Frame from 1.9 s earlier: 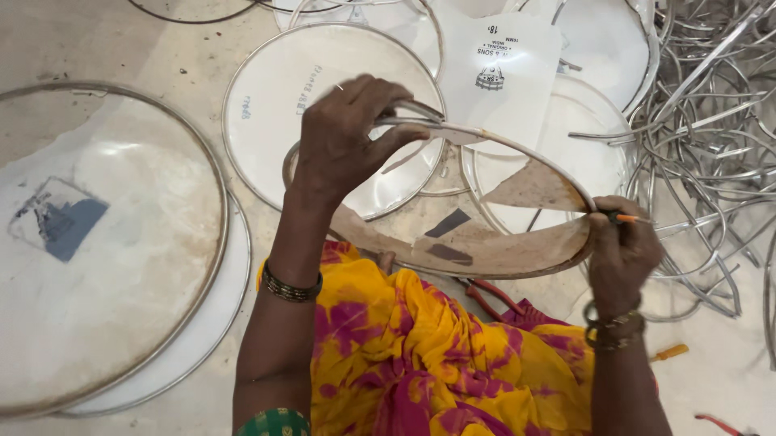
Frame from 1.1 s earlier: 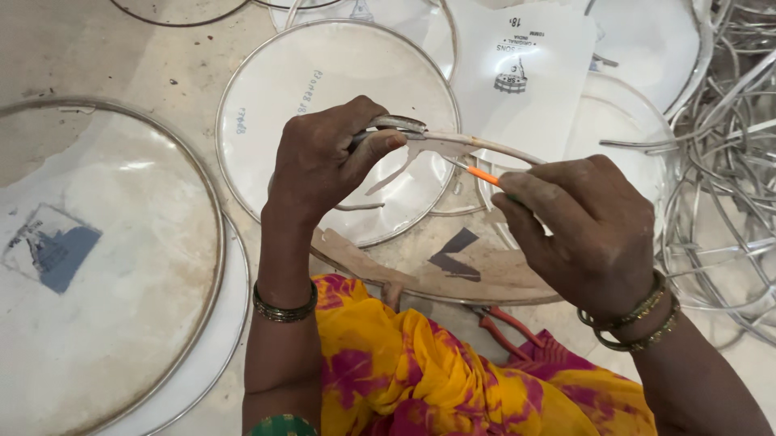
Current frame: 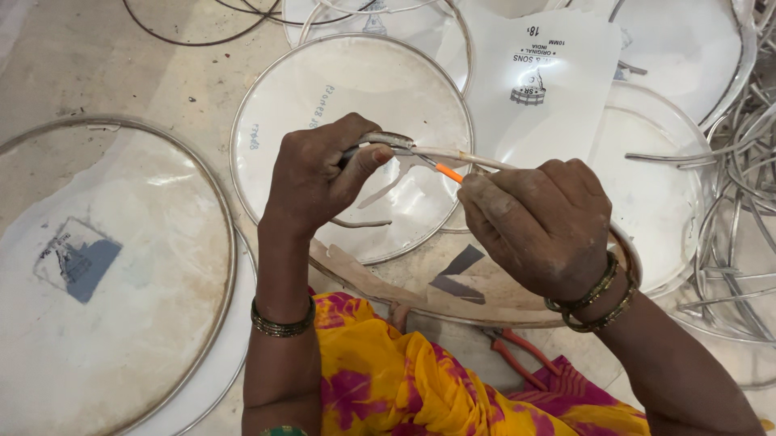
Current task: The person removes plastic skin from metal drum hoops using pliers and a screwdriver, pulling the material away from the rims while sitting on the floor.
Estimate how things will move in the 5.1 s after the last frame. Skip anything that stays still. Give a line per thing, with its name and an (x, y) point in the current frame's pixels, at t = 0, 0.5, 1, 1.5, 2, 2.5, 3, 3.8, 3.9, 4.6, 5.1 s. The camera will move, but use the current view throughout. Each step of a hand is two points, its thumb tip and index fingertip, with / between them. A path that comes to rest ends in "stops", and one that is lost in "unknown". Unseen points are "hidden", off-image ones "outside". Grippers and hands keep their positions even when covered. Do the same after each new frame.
metal drum hoop with torn brown skin: (461, 235) (453, 246) (452, 243) (450, 242) (449, 247) (455, 252) (466, 264) (461, 261) (460, 261) (463, 269) (460, 273)
orange and green screwdriver: (461, 180) (473, 191) (475, 184) (477, 183) (482, 184) (486, 182) (514, 198) (484, 197) (481, 197) (490, 196) (497, 187)
left hand: (396, 149)/(384, 147) (407, 155)/(390, 150) (405, 152)/(387, 148) (408, 155)/(390, 148) (410, 159)/(390, 153) (407, 165)/(393, 154) (416, 168)/(406, 155) (407, 165)/(400, 154) (407, 165)/(401, 154) (416, 177)/(408, 161) (418, 182)/(412, 163)
right hand: (464, 188)/(470, 183) (478, 207)/(483, 191) (485, 190)/(489, 185) (485, 189)/(492, 182) (482, 195)/(492, 179) (494, 197)/(503, 179) (507, 209)/(518, 189) (485, 208)/(499, 198) (485, 209)/(499, 199) (492, 209)/(512, 202) (506, 203)/(522, 190)

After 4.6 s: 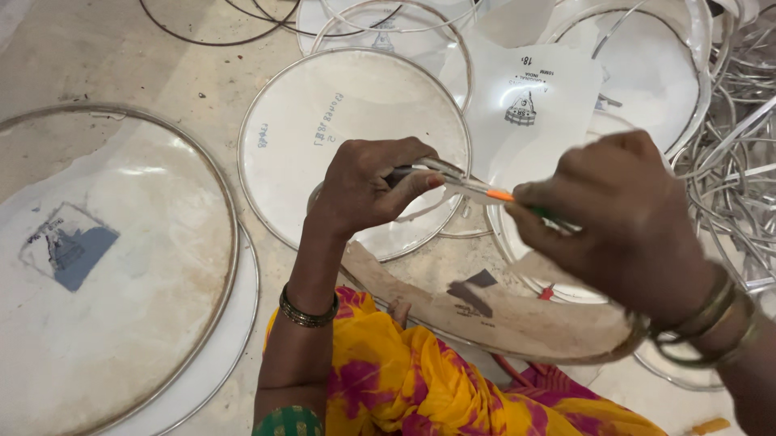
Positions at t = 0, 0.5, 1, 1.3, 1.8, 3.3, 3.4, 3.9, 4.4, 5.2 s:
metal drum hoop with torn brown skin: (479, 266) (476, 270) (483, 281) (480, 279) (480, 276) (477, 277) (479, 277) (476, 278) (475, 279) (473, 286)
orange and green screwdriver: (512, 199) (516, 193) (557, 209) (527, 222) (515, 218) (537, 221) (534, 222) (520, 215) (510, 223) (536, 221)
left hand: (441, 180)/(432, 166) (443, 185)/(436, 168) (450, 190)/(447, 171) (446, 187)/(443, 172) (444, 184)/(440, 171) (445, 184)/(443, 167) (445, 183)/(443, 166) (446, 183)/(444, 166) (452, 188)/(445, 168) (480, 203)/(467, 182)
right hand: (513, 210)/(532, 205) (524, 207)/(538, 197) (557, 228)/(573, 211) (530, 238)/(546, 228) (519, 233)/(532, 221) (542, 235)/(557, 224) (539, 237)/(553, 226) (528, 230)/(541, 224) (514, 226)/(531, 226) (548, 239)/(570, 239)

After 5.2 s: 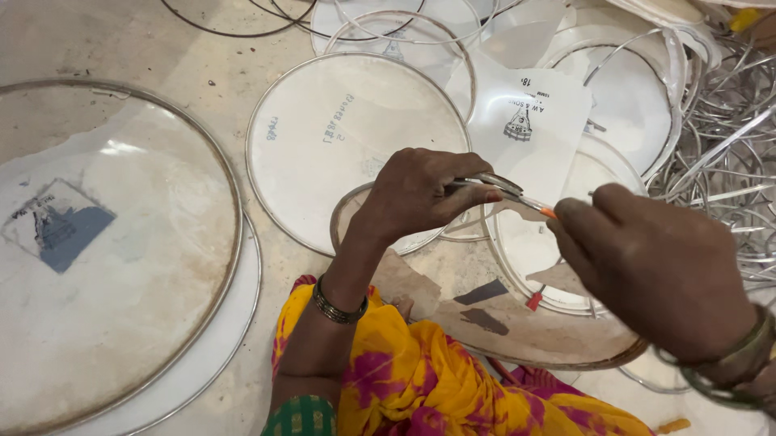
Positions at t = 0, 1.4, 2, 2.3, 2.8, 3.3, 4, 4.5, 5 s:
metal drum hoop with torn brown skin: (490, 274) (503, 283) (502, 293) (502, 294) (513, 297) (512, 295) (503, 281) (505, 301) (543, 309)
orange and green screwdriver: (553, 214) (557, 222) (544, 235) (539, 236) (518, 230) (559, 231) (528, 215) (523, 227) (487, 214)
left hand: (501, 197)/(487, 179) (494, 211)/(488, 186) (487, 220)/(488, 190) (485, 222)/(485, 193) (480, 216)/(483, 192) (475, 211)/(477, 187) (474, 203)/(476, 183) (471, 217)/(474, 191) (464, 212)/(467, 195)
right hand: (564, 231)/(583, 231) (547, 238)/(563, 224) (551, 232)/(563, 265) (551, 237)/(559, 279) (534, 224)/(526, 262) (575, 244)/(562, 222) (537, 236)/(548, 226) (536, 229)/(520, 246) (503, 230)/(481, 251)

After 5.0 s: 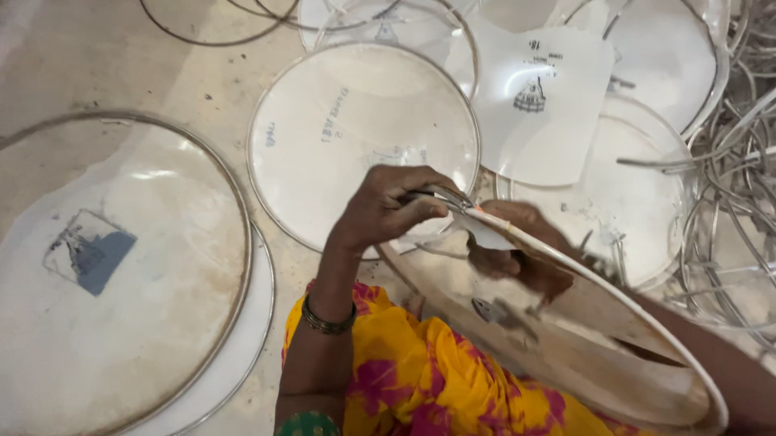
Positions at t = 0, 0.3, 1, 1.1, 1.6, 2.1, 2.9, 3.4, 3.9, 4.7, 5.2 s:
metal drum hoop with torn brown skin: (540, 315) (530, 322) (519, 319) (505, 315) (438, 236) (429, 225) (485, 294) (496, 320) (497, 268) (472, 202) (468, 197)
orange and green screwdriver: (480, 210) (583, 211) (526, 233) (525, 235) (474, 175) (455, 156) (533, 250) (474, 283) (534, 217) (502, 136) (487, 131)
left hand: (448, 213)/(452, 193) (451, 225)/(456, 207) (462, 230)/(467, 211) (458, 232)/(460, 208) (425, 165)/(409, 155) (409, 146)/(395, 139) (471, 248)/(463, 218) (456, 284)/(454, 244) (470, 213)/(459, 191) (457, 110)/(435, 110) (454, 113)/(429, 107)
right hand: (497, 226)/(477, 249) (593, 220)/(578, 212) (537, 246)/(544, 229) (530, 243)/(544, 227) (475, 185)/(483, 177) (458, 163)/(463, 154) (541, 262)/(528, 254) (486, 278)/(503, 302) (541, 231)/(539, 221) (498, 133)/(513, 140) (484, 129)/(497, 136)

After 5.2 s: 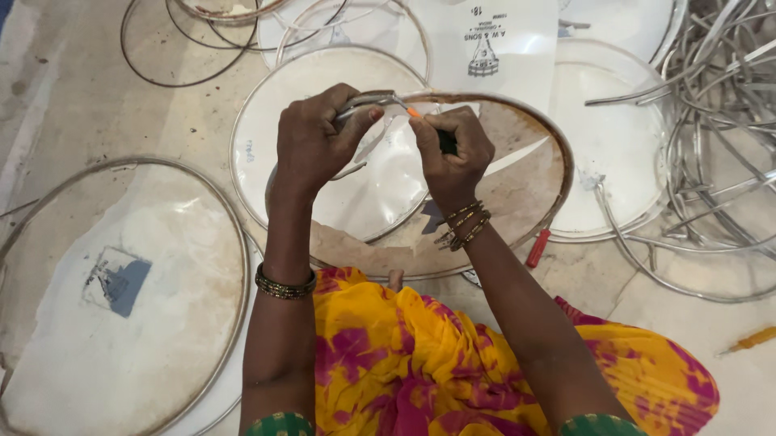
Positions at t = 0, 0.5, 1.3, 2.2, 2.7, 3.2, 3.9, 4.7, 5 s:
metal drum hoop with torn brown skin: (420, 185) (442, 204) (451, 223) (459, 266) (460, 269) (455, 218) (455, 217) (470, 245) (475, 283)
orange and green screwdriver: (418, 117) (468, 141) (447, 169) (476, 218) (463, 218) (530, 135) (503, 165) (490, 192) (484, 233)
left hand: (381, 109)/(361, 110) (376, 124)/(381, 115) (390, 133)/(380, 156) (438, 248)/(394, 212) (435, 231)/(408, 168) (405, 147)/(390, 135) (386, 146)/(369, 139) (407, 184)/(393, 171) (413, 221)/(399, 200)
right hand: (415, 117)/(430, 120) (468, 156)/(494, 151) (474, 180)/(471, 178) (478, 219)/(512, 235) (484, 198)/(473, 238) (532, 155)/(539, 148) (511, 179)/(517, 161) (511, 194)/(508, 199) (477, 209)/(497, 247)

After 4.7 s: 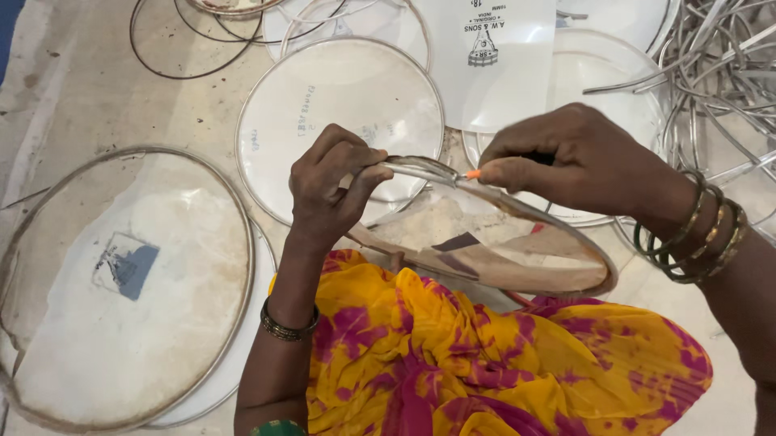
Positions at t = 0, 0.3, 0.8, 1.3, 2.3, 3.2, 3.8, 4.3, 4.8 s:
metal drum hoop with torn brown skin: (458, 228) (461, 265) (449, 208) (441, 192) (429, 193) (453, 223) (451, 232) (453, 259) (448, 268)
orange and green screwdriver: (478, 174) (475, 218) (491, 141) (485, 117) (454, 123) (459, 176) (446, 174) (456, 205) (431, 202)
left hand: (395, 167)/(382, 154) (401, 203)/(388, 183) (388, 152)/(374, 141) (382, 120)/(365, 115) (383, 119)/(361, 127) (391, 152)/(351, 153) (397, 158)/(354, 155) (402, 201)/(354, 190) (383, 196)/(343, 190)
right hand: (497, 176)/(497, 182) (468, 193)/(489, 232) (504, 150)/(487, 143) (480, 127)/(483, 110) (462, 132)/(467, 117) (479, 186)/(478, 176) (477, 185)/(472, 174) (460, 211)/(483, 219) (434, 204)/(444, 227)

